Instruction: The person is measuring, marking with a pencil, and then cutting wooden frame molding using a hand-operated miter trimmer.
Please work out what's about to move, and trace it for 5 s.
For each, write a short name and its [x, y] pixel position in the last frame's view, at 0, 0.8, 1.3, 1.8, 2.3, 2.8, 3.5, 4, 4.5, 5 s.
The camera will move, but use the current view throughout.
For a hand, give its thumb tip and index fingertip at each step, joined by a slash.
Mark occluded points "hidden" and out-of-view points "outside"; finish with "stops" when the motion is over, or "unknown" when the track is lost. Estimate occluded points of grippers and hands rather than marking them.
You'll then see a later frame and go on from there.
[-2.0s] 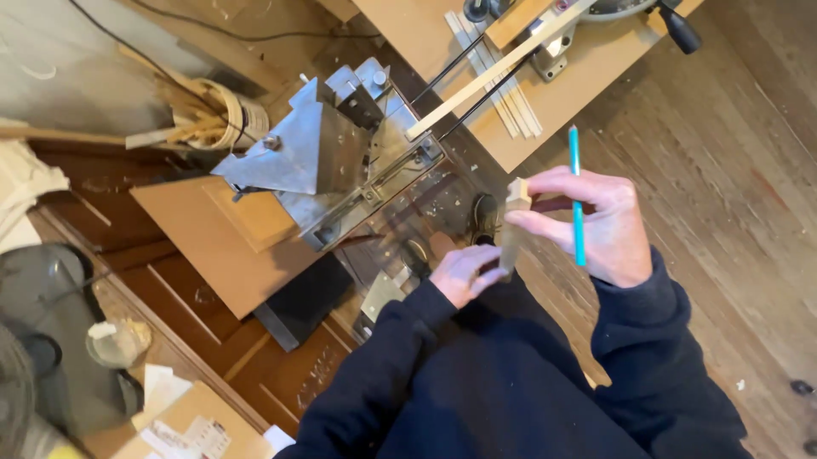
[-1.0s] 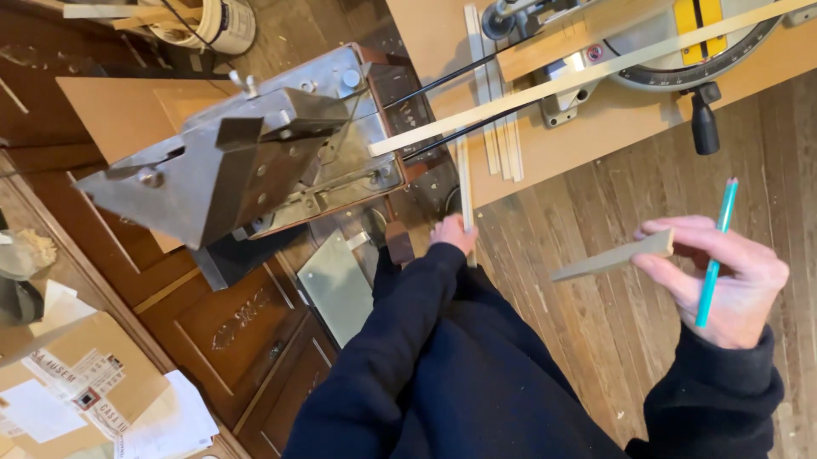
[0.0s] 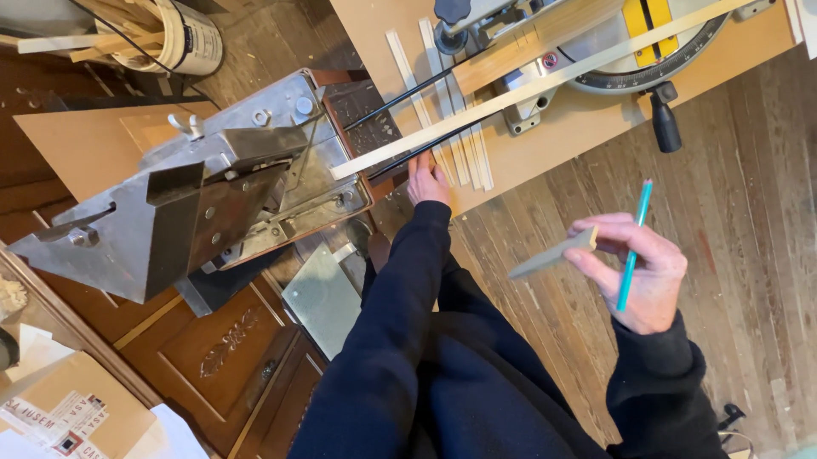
teal pencil: [634, 246] [639, 247] [639, 246] [689, 241] [692, 240] [697, 257] [475, 391] [497, 455] outside outside
short mitered wooden molding: [555, 255] [562, 254] [563, 253] [583, 240] [625, 264] [654, 249] [459, 388] outside outside [363, 321]
long wooden molding strip: [549, 80] [549, 80] [549, 80] [549, 80] [570, 69] [645, 217] outside [323, 452] [342, 441] [357, 452]
left hand: [437, 165]/[428, 146] [488, 188]/[474, 160] [476, 187]/[457, 164] [475, 187]/[471, 168] [466, 122]/[470, 93] [531, 215]/[552, 186] [256, 433]/[236, 396] [259, 370]/[281, 356] [276, 353]/[298, 342] [259, 344]/[292, 333]
right hand: [568, 258]/[580, 233] [573, 254]/[588, 230] [575, 257]/[587, 228] [612, 241]/[630, 219] [636, 234]/[648, 213] [636, 246]/[657, 223] [434, 379]/[437, 361] [498, 454]/[469, 413] outside [427, 445]/outside

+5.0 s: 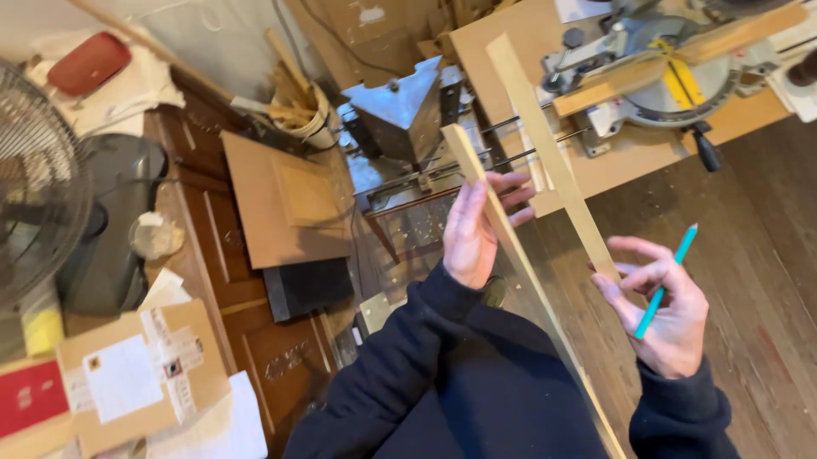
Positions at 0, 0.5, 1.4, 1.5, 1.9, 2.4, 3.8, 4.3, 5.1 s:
teal pencil: [666, 282] [601, 317] [578, 315] [575, 313] [577, 324] [583, 316] [578, 336] [571, 341] [574, 342]
short mitered wooden molding: [558, 166] [506, 214] [499, 241] [494, 238] [496, 234] [502, 233] [472, 249] [477, 264] [472, 272]
long wooden molding strip: [536, 296] [520, 290] [505, 305] [503, 307] [486, 306] [499, 302] [476, 323] [469, 331] [478, 324]
left hand: [476, 185]/[500, 180] [456, 197]/[475, 178] [457, 212]/[478, 204] [455, 214]/[477, 207] [454, 212]/[477, 202] [458, 211]/[480, 201] [423, 234]/[395, 168] [417, 231]/[388, 172] [420, 233]/[402, 173]
right hand: [602, 281]/[627, 285] [550, 313]/[564, 298] [551, 318]/[539, 299] [542, 325]/[537, 306] [539, 320]/[545, 296] [542, 310]/[546, 288] [529, 334]/[539, 305] [519, 345]/[532, 313] [521, 342]/[533, 315]

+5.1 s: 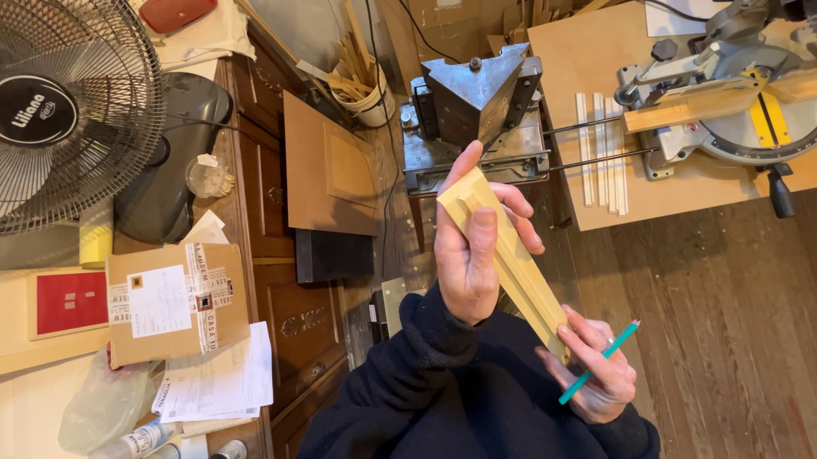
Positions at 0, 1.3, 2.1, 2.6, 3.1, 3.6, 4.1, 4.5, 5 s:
teal pencil: [599, 362] [596, 356] [596, 341] [597, 339] [594, 342] [592, 340] [594, 340] [594, 341] [585, 344]
short mitered wooden molding: [514, 268] [509, 276] [500, 286] [501, 287] [497, 286] [496, 285] stops
left hand: [482, 212]/[472, 150] [485, 213]/[477, 162] [477, 223]/[469, 171] [481, 222]/[469, 169] [474, 216]/[466, 166] stops
right hand: [541, 351]/[563, 326] [534, 359]/[558, 327] [558, 354]/[559, 333] [559, 352]/[559, 332] [556, 353]/[557, 331] [555, 351]/[555, 326] [555, 350]/[556, 326] [554, 350]/[556, 326] [534, 363]/[553, 311]

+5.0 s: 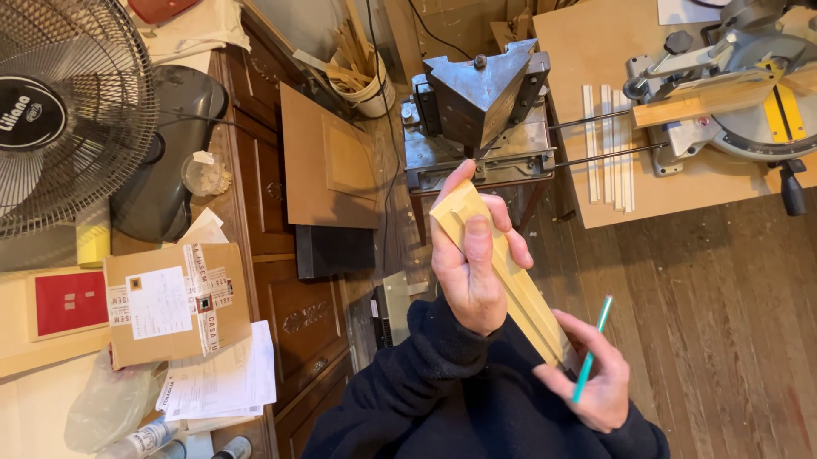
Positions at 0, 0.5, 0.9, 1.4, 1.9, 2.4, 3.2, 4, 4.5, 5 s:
teal pencil: [592, 349] [598, 352] [610, 361] [627, 367] [631, 365] [628, 367] [610, 328] [607, 341] stops
short mitered wooden molding: [500, 287] [510, 288] [521, 314] [526, 325] [523, 324] [525, 328] [470, 275] [501, 322] [506, 326] [506, 328]
long wooden molding strip: [546, 319] [552, 315] [560, 327] [568, 336] [570, 337] [572, 342] [557, 308] [553, 330] stops
left hand: [475, 218]/[468, 169] [480, 236]/[473, 175] [471, 289]/[472, 231] [467, 291]/[467, 248] [469, 301]/[451, 263] [475, 302]/[452, 259] [523, 332]/[539, 258] [412, 265]/[413, 243] [426, 318]/[427, 257] [433, 317]/[429, 262]
right hand: [539, 367]/[559, 315] [542, 352]/[568, 311] [555, 367]/[580, 324] [570, 376]/[593, 330] [572, 376]/[595, 328] [571, 380]/[592, 332] [555, 351]/[565, 295] [560, 372]/[561, 318] [560, 378]/[561, 324] [561, 378]/[565, 326]

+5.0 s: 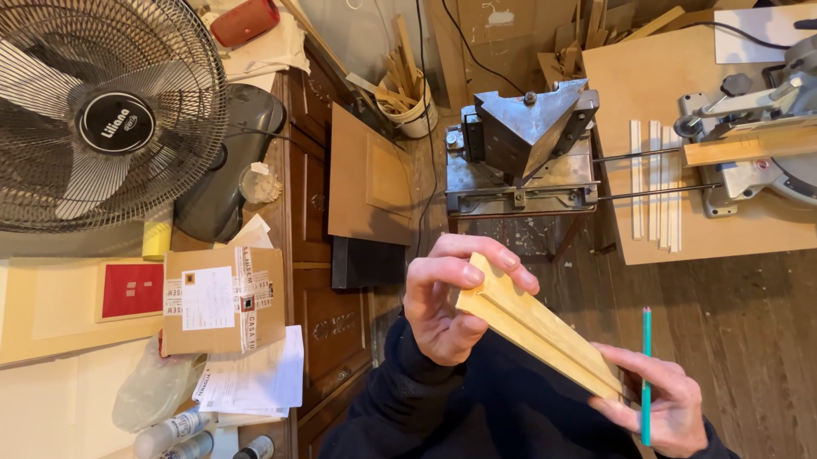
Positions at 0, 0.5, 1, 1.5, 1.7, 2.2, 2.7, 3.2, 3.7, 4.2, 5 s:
teal pencil: [646, 376] [652, 373] [650, 360] [694, 359] [715, 369] [702, 372] [686, 363] [689, 353] [806, 391] [797, 455] [784, 443]
short mitered wooden molding: [543, 346] [548, 339] [521, 294] [497, 259] [482, 249] [476, 253] [457, 249] [440, 234] [427, 227] [431, 193] [439, 201]
long wooden molding strip: [588, 353] [593, 349] [601, 328] [630, 317] [620, 312] [613, 315] [588, 311] [581, 303] [586, 296] [600, 280] [616, 284]
left hand: [477, 327]/[474, 274] [480, 320]/[479, 264] [458, 249]/[460, 205] [386, 181]/[397, 149] [345, 176]/[352, 140] [333, 181]/[343, 148] [409, 228]/[435, 148] [592, 346]/[590, 290] [583, 327]/[577, 272] [592, 302]/[583, 251] [615, 311]/[604, 254]
right hand: [596, 404]/[602, 351] [596, 393]/[610, 342] [589, 379]/[602, 319] [611, 373]/[633, 315] [625, 377]/[650, 324] [620, 375]/[641, 336] [612, 368]/[630, 330] [614, 361]/[630, 322] [749, 369]/[726, 325] outside/[732, 381] [699, 359]/[730, 347]

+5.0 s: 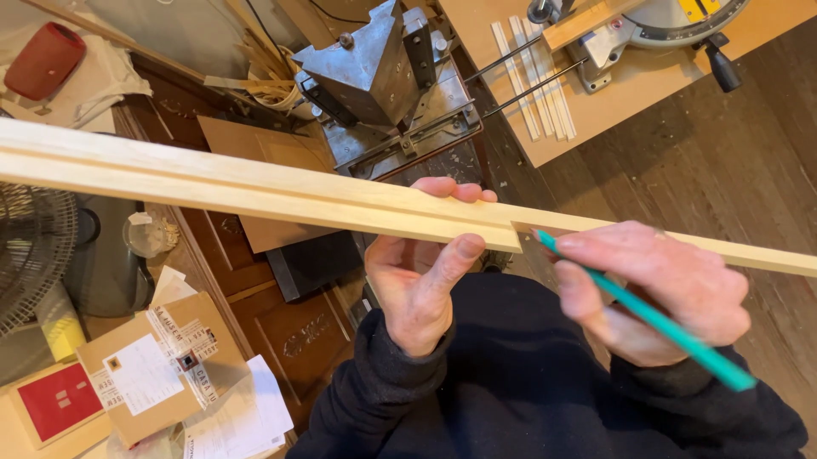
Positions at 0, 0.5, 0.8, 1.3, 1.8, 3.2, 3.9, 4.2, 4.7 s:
teal pencil: [642, 310] [615, 302] [612, 300] [604, 297] [608, 298] [613, 304] [630, 271] [615, 250] [632, 142]
short mitered wooden molding: [255, 203] [259, 207] [260, 206] [263, 206] [265, 203] [267, 199] [360, 151] [494, 126] [556, 79]
long wooden molding strip: [472, 213] [473, 213] [475, 212] [474, 209] [475, 209] [476, 211] [509, 203] [580, 225] [533, 227]
left hand: [479, 240]/[452, 187] [479, 241]/[453, 189] [479, 241]/[453, 189] [476, 239]/[450, 186] [477, 240]/[450, 187] [476, 240]/[449, 188] [545, 241]/[530, 194] [567, 224]/[561, 196] [542, 234]/[551, 228]
right hand: [559, 258]/[576, 237] [546, 250]/[559, 232] [544, 244]/[555, 228] [535, 253]/[547, 229] [545, 246]/[552, 225] [544, 253]/[551, 234] [562, 262]/[576, 225] [584, 231]/[585, 208] [616, 131]/[616, 118]

